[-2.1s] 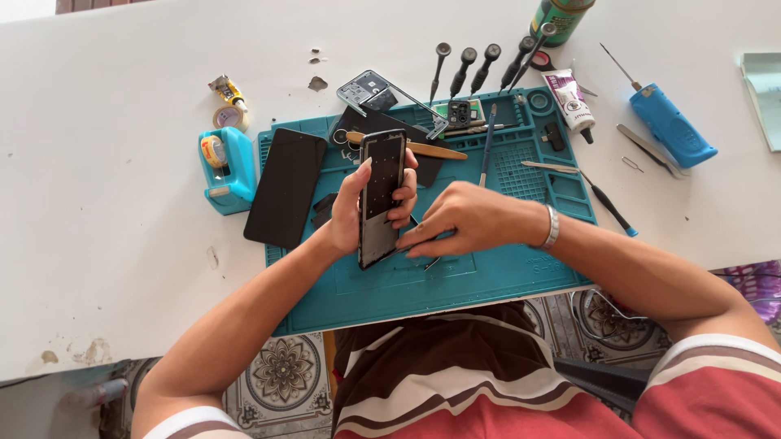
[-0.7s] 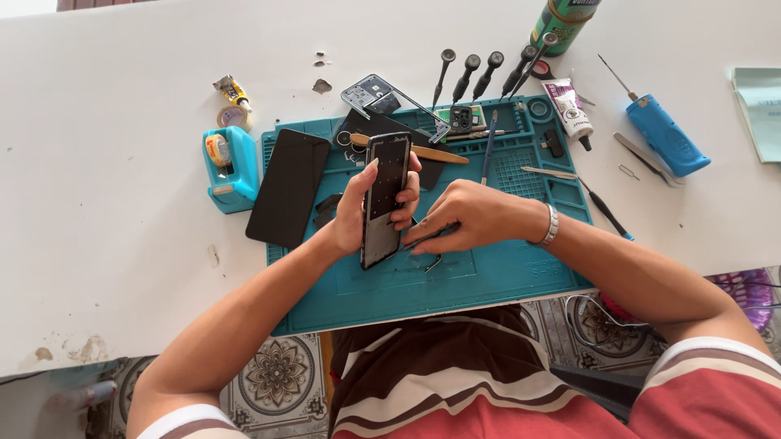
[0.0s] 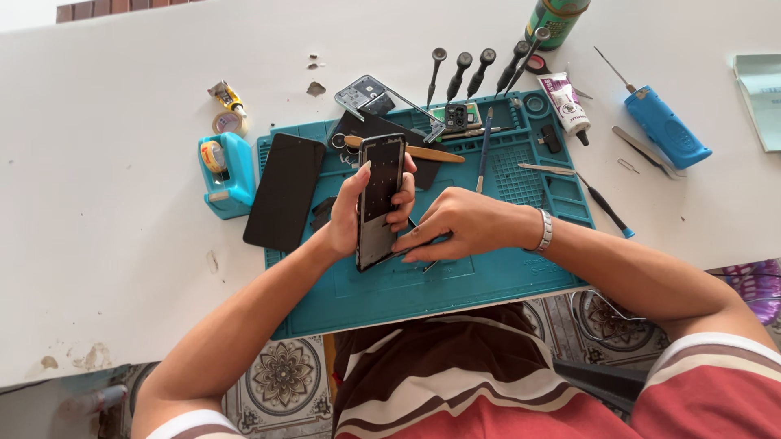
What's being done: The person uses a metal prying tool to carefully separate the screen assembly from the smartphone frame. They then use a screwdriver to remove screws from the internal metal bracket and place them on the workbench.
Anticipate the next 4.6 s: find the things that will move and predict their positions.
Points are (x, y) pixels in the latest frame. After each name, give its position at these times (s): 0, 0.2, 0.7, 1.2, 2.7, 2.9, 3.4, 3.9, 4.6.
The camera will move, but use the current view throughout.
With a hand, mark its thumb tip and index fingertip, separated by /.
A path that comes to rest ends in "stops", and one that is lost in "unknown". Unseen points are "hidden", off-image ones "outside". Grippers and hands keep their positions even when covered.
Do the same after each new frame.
black-handled metal-tipped prying tool: (431, 243) (436, 233) (439, 231) (436, 233) (434, 184) (425, 201) (425, 202) (425, 203) (419, 259)
right hand: (417, 262)/(401, 254) (422, 256)/(406, 249) (422, 255)/(407, 247) (421, 257)/(405, 247) (425, 195)/(416, 170) (418, 210)/(407, 186) (419, 212)/(406, 191) (419, 213)/(405, 192) (408, 275)/(391, 262)

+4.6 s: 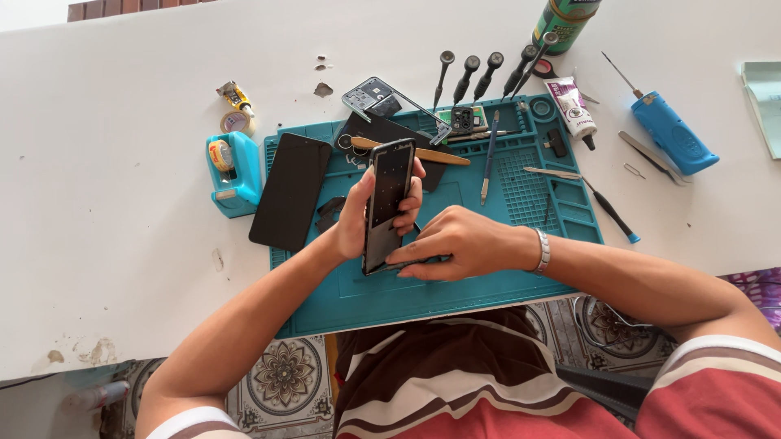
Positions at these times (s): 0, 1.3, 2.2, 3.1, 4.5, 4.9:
black-handled metal-tipped prying tool: (422, 261) (418, 264) (422, 253) (423, 245) (425, 213) (429, 217)
left hand: (368, 169)/(420, 175) (372, 175)/(424, 179) (349, 165)/(425, 180) (351, 169)/(425, 182) (367, 170)/(426, 178) (373, 178)/(427, 183)
right hand: (411, 276)/(394, 264) (409, 279)/(394, 262) (409, 265)/(395, 246) (413, 257)/(399, 233) (420, 224)/(411, 197) (424, 227)/(412, 200)

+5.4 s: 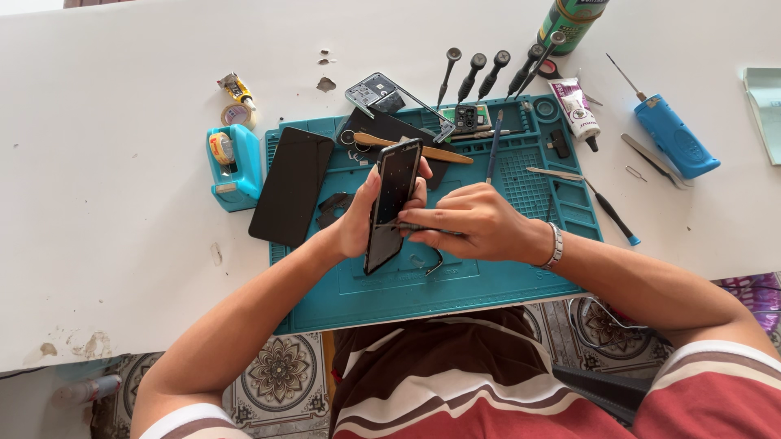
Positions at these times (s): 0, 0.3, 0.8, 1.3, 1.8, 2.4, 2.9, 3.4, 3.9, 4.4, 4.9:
black-handled metal-tipped prying tool: (426, 228) (424, 255) (438, 246) (437, 250) (436, 253) (435, 251) (445, 232) (451, 212) stops
left hand: (372, 172)/(426, 180) (373, 165)/(425, 178) (377, 168)/(429, 179) (376, 167)/(430, 178) (376, 168)/(428, 179) (377, 166)/(429, 178) (374, 158)/(418, 165) stops
right hand: (418, 244)/(403, 220) (414, 270)/(397, 252) (424, 263)/(418, 253) (424, 265)/(414, 254) (421, 270)/(411, 258) (420, 266)/(410, 254) (430, 245)/(421, 232) (440, 218)/(420, 206) (442, 219)/(427, 209) (442, 210)/(431, 199) (443, 215)/(431, 203)

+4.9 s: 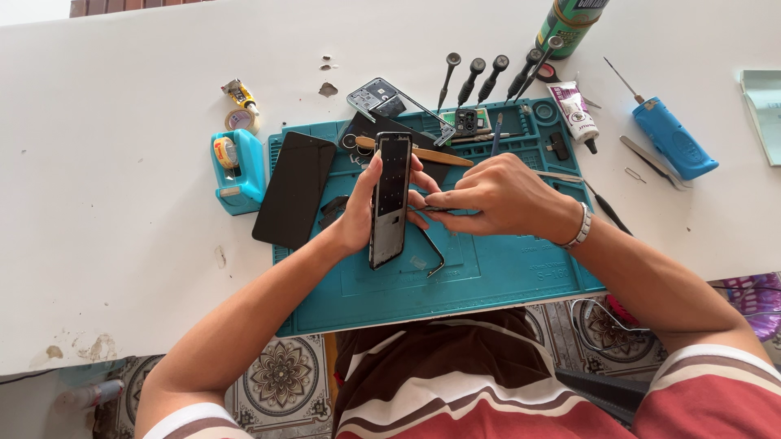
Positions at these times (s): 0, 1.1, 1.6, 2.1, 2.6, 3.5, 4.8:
black-handled metal-tipped prying tool: (454, 211) (457, 205) (455, 198) (460, 200) (459, 199) (451, 195) (452, 196)
right hand: (444, 218)/(432, 206) (447, 214)/(436, 201) (443, 205)/(435, 193) (446, 207)/(437, 193) (448, 205)/(437, 192) (438, 202)/(427, 190) (439, 202)/(426, 189)

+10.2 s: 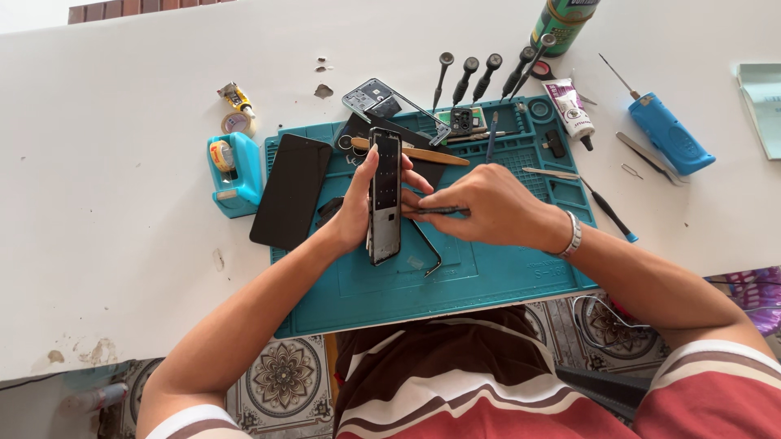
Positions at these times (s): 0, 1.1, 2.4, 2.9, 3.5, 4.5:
black-handled metal-tipped prying tool: (442, 211) (441, 217) (456, 151) stops
right hand: (432, 220)/(423, 209) (434, 234)/(422, 227) (443, 159)/(439, 138) stops

